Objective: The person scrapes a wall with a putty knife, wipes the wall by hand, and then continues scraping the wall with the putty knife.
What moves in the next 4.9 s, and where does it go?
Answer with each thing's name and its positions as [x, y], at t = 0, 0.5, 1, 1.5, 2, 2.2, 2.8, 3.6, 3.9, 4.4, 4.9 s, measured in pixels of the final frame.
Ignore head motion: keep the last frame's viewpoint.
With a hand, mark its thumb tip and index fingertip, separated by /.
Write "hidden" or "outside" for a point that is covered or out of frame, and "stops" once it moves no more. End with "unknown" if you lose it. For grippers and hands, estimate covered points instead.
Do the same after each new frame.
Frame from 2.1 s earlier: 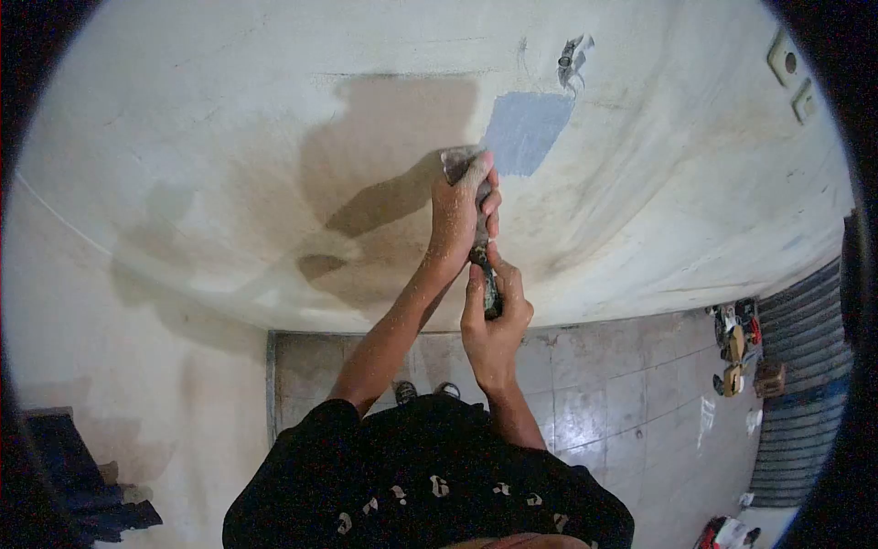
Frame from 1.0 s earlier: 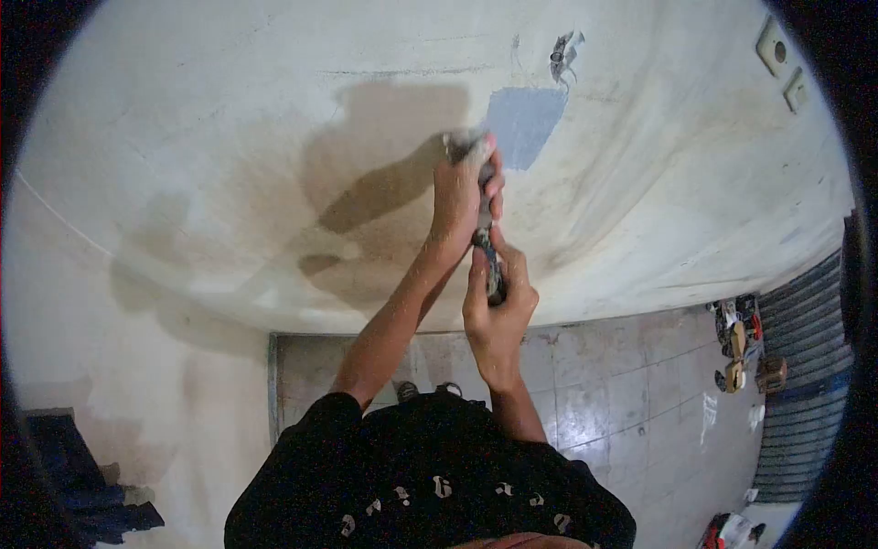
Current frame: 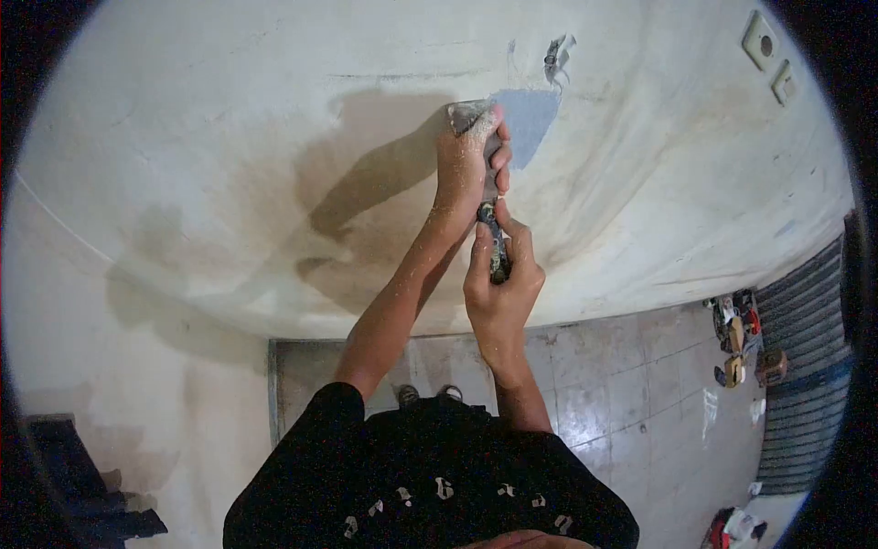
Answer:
metal putty knife with dark handle: [488, 191] [490, 193] [489, 196] [500, 202] [517, 201] [525, 186] [534, 203] [503, 366] [496, 355] [482, 333] [486, 377]
left hand: [501, 111]/[504, 138] [500, 111]/[503, 139] [500, 118]/[504, 146] [512, 108]/[516, 137] [530, 118]/[530, 145] [540, 104]/[542, 131] [551, 117]/[553, 143] [422, 343]/[416, 338] [336, 475]/[328, 474] [405, 382]/[408, 386] [380, 467]/[377, 467]
right hand: [484, 231]/[494, 209] [487, 229]/[499, 210] [487, 230]/[500, 208] [498, 230]/[510, 210] [516, 231]/[526, 213] [524, 218]/[535, 201] [537, 227]/[544, 211] [499, 378]/[503, 377] [511, 467]/[514, 472] [478, 344]/[485, 351] [495, 446]/[500, 450]

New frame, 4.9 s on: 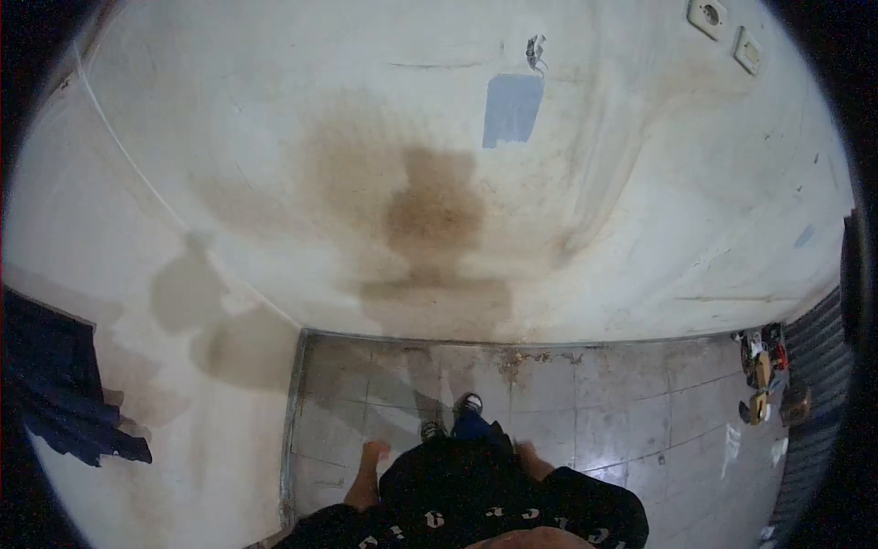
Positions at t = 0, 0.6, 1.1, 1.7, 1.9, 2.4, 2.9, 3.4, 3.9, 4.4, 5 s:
metal putty knife with dark handle: [506, 365] [505, 416] [488, 215] [484, 197] [483, 199] [484, 201] [481, 202] [483, 203] [481, 200] [483, 191] [480, 200]
left hand: [388, 445]/[385, 446] [388, 429]/[381, 429] [464, 186]/[479, 190] [483, 153]/[497, 164] [484, 154]/[497, 168] [485, 156]/[494, 172] [486, 152]/[494, 168] [487, 155]/[495, 171] [485, 152]/[493, 170] stops
right hand: [508, 441]/[512, 447] [499, 420]/[506, 426] [486, 240]/[499, 224] [487, 226]/[495, 208] [486, 227]/[492, 210] stops

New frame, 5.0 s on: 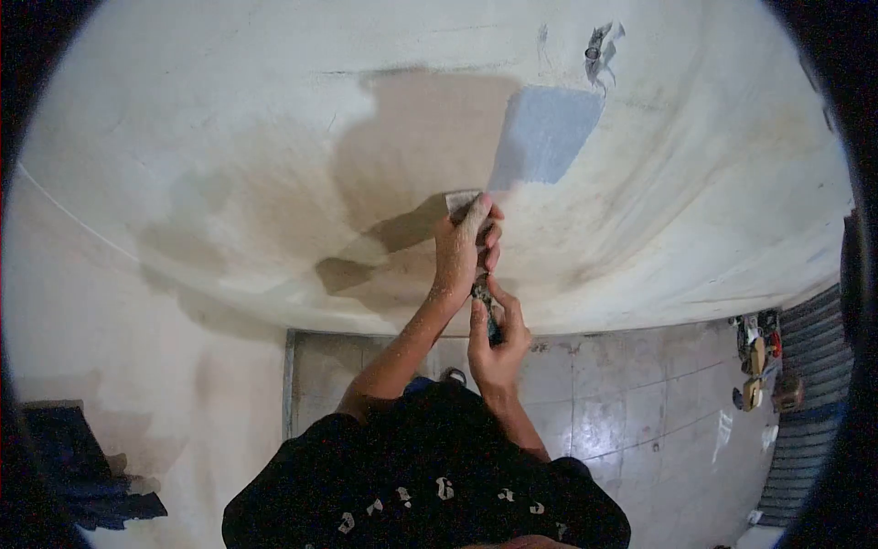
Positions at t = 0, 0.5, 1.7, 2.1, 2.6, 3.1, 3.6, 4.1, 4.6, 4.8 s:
metal putty knife with dark handle: [480, 268] [477, 264] [479, 266] [487, 253] [486, 262] [483, 264] [483, 266] [485, 262] [495, 237] [492, 248]
left hand: [489, 187]/[499, 215] [493, 186]/[502, 212] [491, 190]/[501, 216] [497, 182]/[502, 211] [501, 180]/[506, 210] [495, 186]/[503, 213] [492, 186]/[500, 211] [494, 183]/[502, 210] [506, 163]/[512, 191] [505, 164]/[511, 193]
right hand: [479, 299]/[490, 276] [476, 294]/[491, 269] [481, 301]/[492, 273] [481, 296]/[496, 269] [484, 296]/[500, 268] [481, 299]/[494, 274] [485, 298]/[495, 272] [486, 296]/[497, 270] [491, 286]/[504, 257] [490, 285]/[502, 258]

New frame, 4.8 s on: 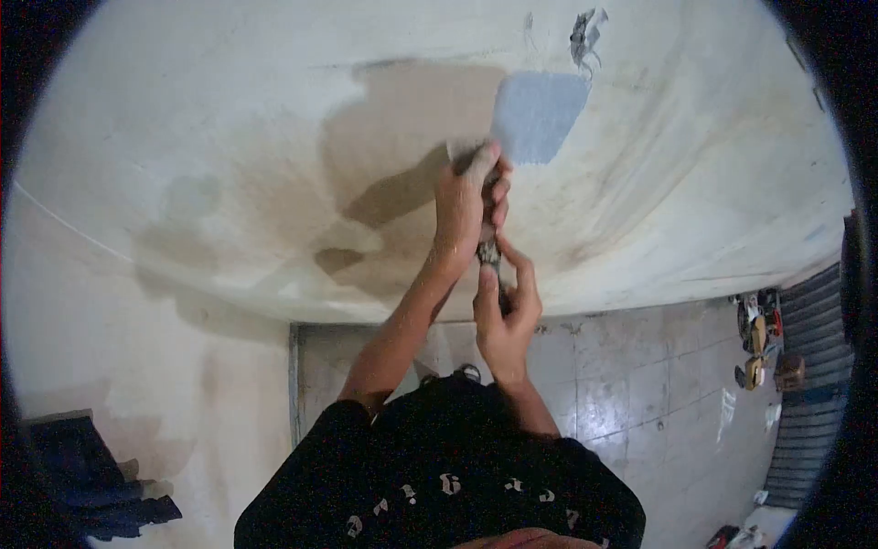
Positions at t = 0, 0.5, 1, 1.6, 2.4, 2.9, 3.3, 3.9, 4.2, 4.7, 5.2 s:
metal putty knife with dark handle: [487, 229] [482, 231] [485, 239] [482, 230] [489, 204] [490, 190] [493, 193] [496, 206] [502, 196] [505, 206] [512, 207]
left hand: [496, 143]/[504, 172] [495, 148]/[502, 176] [498, 153]/[505, 182] [494, 148]/[497, 177] [505, 108]/[509, 139] [503, 97]/[510, 128] [507, 98]/[511, 129] [513, 102]/[517, 135] [523, 89]/[524, 120] [516, 104]/[522, 133] [530, 91]/[534, 126]
right hand: [487, 267]/[498, 239] [483, 267]/[496, 239] [487, 275]/[500, 246] [483, 270]/[494, 242] [492, 242]/[504, 212] [492, 237]/[505, 204] [495, 235]/[506, 204] [496, 246]/[508, 214] [502, 237]/[515, 206] [505, 248]/[516, 217] [510, 249]/[521, 218]

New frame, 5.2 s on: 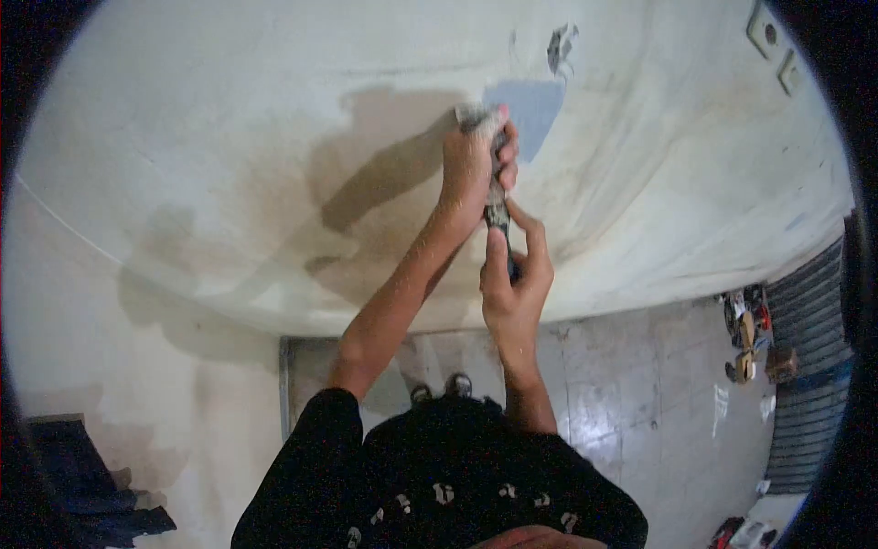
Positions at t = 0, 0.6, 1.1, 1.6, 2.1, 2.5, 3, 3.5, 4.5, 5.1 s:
metal putty knife with dark handle: [495, 194] [503, 186] [502, 167] [501, 174] [503, 174] [495, 190] [497, 322] [487, 335] [462, 364] [471, 253]
left hand: [508, 96]/[512, 125] [514, 91]/[519, 119] [518, 77]/[523, 111] [513, 85]/[516, 116] [517, 79]/[521, 114] [512, 88]/[515, 120] [411, 331]/[409, 327] [343, 489]/[337, 491] [447, 339]/[456, 334] [463, 189]/[482, 196]
right hand: [495, 229]/[504, 204] [502, 216]/[512, 191] [501, 209]/[511, 181] [501, 216]/[509, 191] [505, 216]/[513, 191] [496, 215]/[507, 191] [497, 346]/[499, 346] [504, 466]/[513, 470] [474, 384]/[476, 378] [479, 285]/[481, 261]

